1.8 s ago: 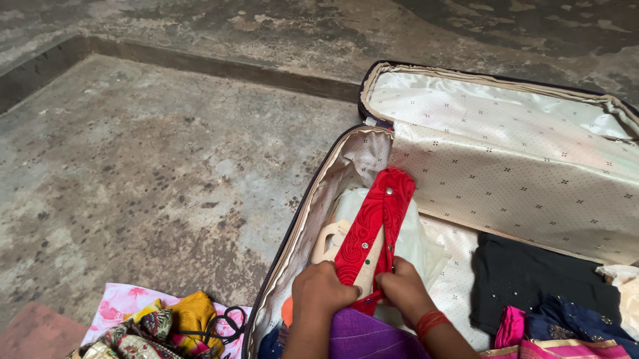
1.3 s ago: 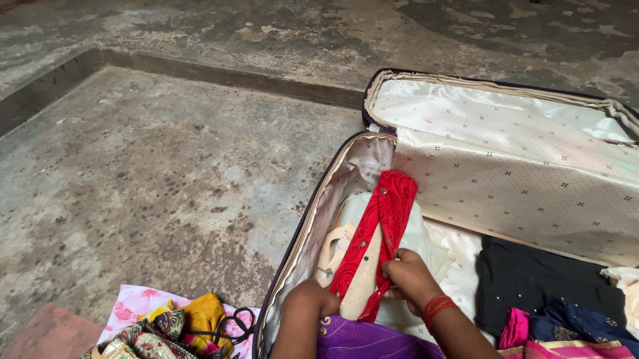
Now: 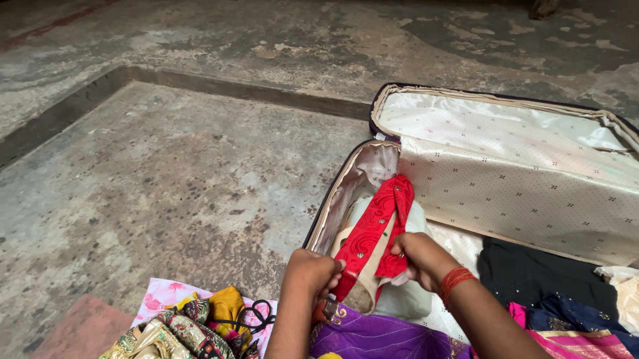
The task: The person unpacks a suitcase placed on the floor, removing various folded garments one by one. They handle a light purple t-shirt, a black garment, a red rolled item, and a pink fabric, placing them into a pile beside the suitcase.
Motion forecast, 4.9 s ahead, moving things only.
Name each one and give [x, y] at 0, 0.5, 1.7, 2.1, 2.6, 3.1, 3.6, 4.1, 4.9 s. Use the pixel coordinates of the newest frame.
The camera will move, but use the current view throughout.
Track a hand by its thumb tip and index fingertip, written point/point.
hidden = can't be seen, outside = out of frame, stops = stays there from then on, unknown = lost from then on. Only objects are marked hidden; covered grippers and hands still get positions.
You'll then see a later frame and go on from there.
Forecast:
red velvet roll case: [375, 242] [399, 271] [402, 271] [407, 269] [408, 270] [408, 269] [405, 267] [402, 268] [397, 269]
left hand: [341, 264]/[338, 272] [397, 323]/[393, 327] [414, 319]/[409, 312] [430, 337]/[425, 327] [407, 322]/[392, 292] [407, 323]/[393, 292] [407, 319]/[394, 293] [406, 286]/[384, 291] [398, 264]/[375, 275]
right hand: [395, 247]/[390, 246] [423, 281]/[421, 282] [406, 281]/[415, 270] [411, 285]/[424, 273] [422, 273]/[422, 267] [421, 273]/[420, 266] [420, 284]/[412, 265] [411, 272]/[412, 275] [405, 268]/[407, 273]

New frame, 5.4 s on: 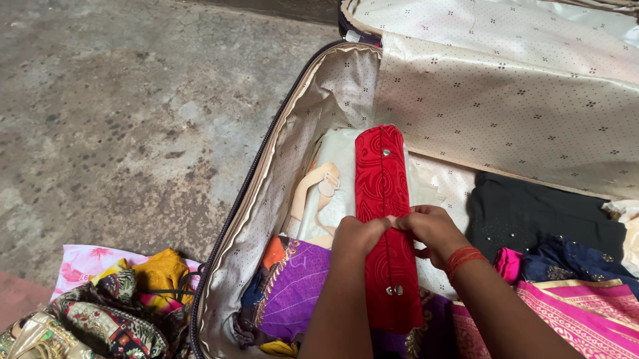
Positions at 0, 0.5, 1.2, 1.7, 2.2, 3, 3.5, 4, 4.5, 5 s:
red velvet roll case: [385, 221] [385, 222] [386, 223] [390, 220] [390, 222] [393, 224] [394, 226] [393, 225] [394, 227] [400, 223]
left hand: [390, 221]/[362, 229] [387, 222]/[366, 230] [392, 238]/[361, 250] [394, 280]/[382, 278] [410, 288]/[382, 278] [401, 298]/[369, 277] [398, 295]/[372, 274] [409, 301]/[374, 280] [399, 296]/[376, 291] [401, 291]/[374, 277]
right hand: [398, 219]/[401, 220] [394, 217]/[400, 223] [397, 250]/[409, 253] [409, 279]/[411, 275] [405, 278]/[403, 278] [406, 288]/[414, 284] [402, 289]/[419, 283] [405, 294]/[412, 282] [405, 314]/[410, 278] [420, 298]/[422, 281]

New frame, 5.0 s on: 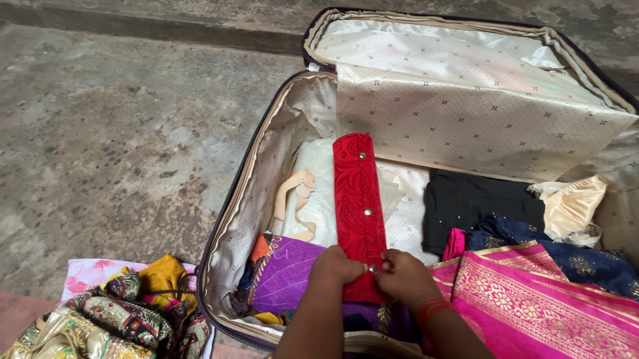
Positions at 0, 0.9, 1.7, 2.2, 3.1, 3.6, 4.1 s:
left hand: [364, 268]/[344, 262] [361, 241]/[335, 259] [374, 271]/[352, 264] [368, 282]/[348, 267] [371, 280]/[332, 256] [365, 280]/[335, 261] [367, 275]/[345, 262]
right hand: [379, 272]/[382, 260] [361, 256]/[365, 262] [382, 277]/[385, 280] [378, 274]/[376, 276] [374, 278]/[374, 279] [369, 275]/[375, 276] [382, 290]/[389, 274]

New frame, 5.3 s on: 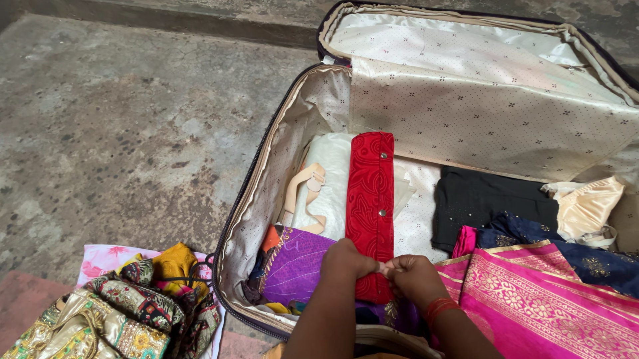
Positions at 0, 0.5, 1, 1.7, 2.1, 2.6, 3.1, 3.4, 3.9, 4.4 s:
red velvet roll case: [370, 213] [367, 213] [366, 214] [370, 219] [370, 219] [379, 214] [376, 195] [371, 170] [314, 143] [279, 176]
left hand: [382, 270]/[354, 258] [375, 273]/[352, 260] [372, 274]/[348, 258] [384, 277]/[355, 260] [374, 255]/[352, 256] [372, 227]/[351, 250] [374, 204]/[372, 219] [370, 190]/[377, 196] [322, 195]/[327, 182] [295, 244]/[285, 196]
right hand: [383, 270]/[382, 273] [380, 268]/[384, 273] [382, 267]/[379, 273] [384, 274]/[386, 280] [390, 251]/[391, 266] [373, 249]/[375, 246] [385, 213]/[373, 219] [388, 196]/[372, 200] [326, 148]/[316, 154] [310, 190]/[303, 175]

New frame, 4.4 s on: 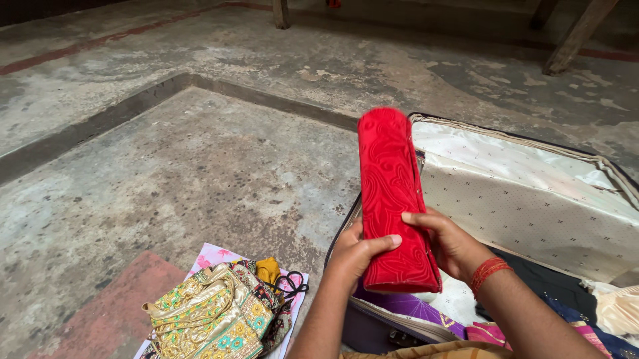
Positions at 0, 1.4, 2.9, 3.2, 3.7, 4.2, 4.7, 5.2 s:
red velvet roll case: [393, 199] [281, 273] [294, 321] [297, 320] [308, 321] stops
left hand: [395, 240]/[384, 218] [288, 296]/[285, 275] [297, 318]/[276, 311] [300, 316]/[284, 304] [302, 286]/[297, 278] [345, 250]/[339, 255] [417, 274]/[403, 252] [432, 300]/[420, 282]
right hand: [407, 213]/[396, 208] [277, 284]/[282, 264] [293, 308]/[294, 300] [297, 304]/[305, 300] [299, 277]/[296, 274] [327, 242]/[322, 247] [409, 238]/[408, 235] [455, 245]/[455, 241]

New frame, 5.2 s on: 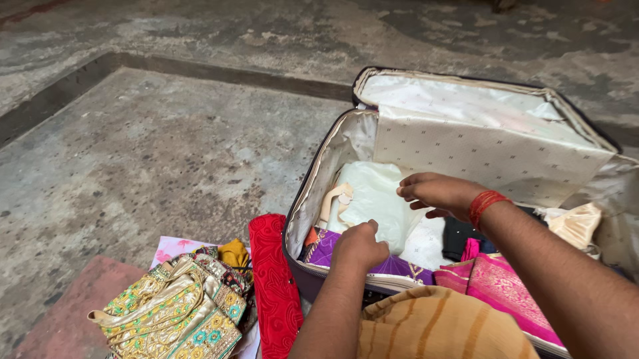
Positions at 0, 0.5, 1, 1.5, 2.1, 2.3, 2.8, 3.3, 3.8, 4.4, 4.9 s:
pink fabric with gold border: [504, 291] [504, 291] [504, 291] [504, 291] [504, 291] [504, 291] [553, 283] [552, 282] [555, 275] [547, 249] [532, 208]
left hand: [384, 247]/[372, 232] [374, 269]/[370, 258] [375, 271]/[368, 264] [422, 251]/[414, 245] [459, 259]/[455, 253] [451, 278]/[445, 276] [447, 298]/[437, 291] [449, 304]/[438, 292] [449, 274]/[445, 272] [478, 212]/[474, 210] [466, 181]/[406, 154]
right hand: [400, 190]/[403, 186] [418, 222]/[420, 219] [412, 237]/[413, 231] [474, 249]/[474, 246] [524, 287]/[531, 274] [521, 303]/[522, 291] [445, 327]/[447, 293] [464, 309]/[462, 307] [472, 272]/[470, 270] [509, 262]/[506, 250] [504, 183]/[506, 175]

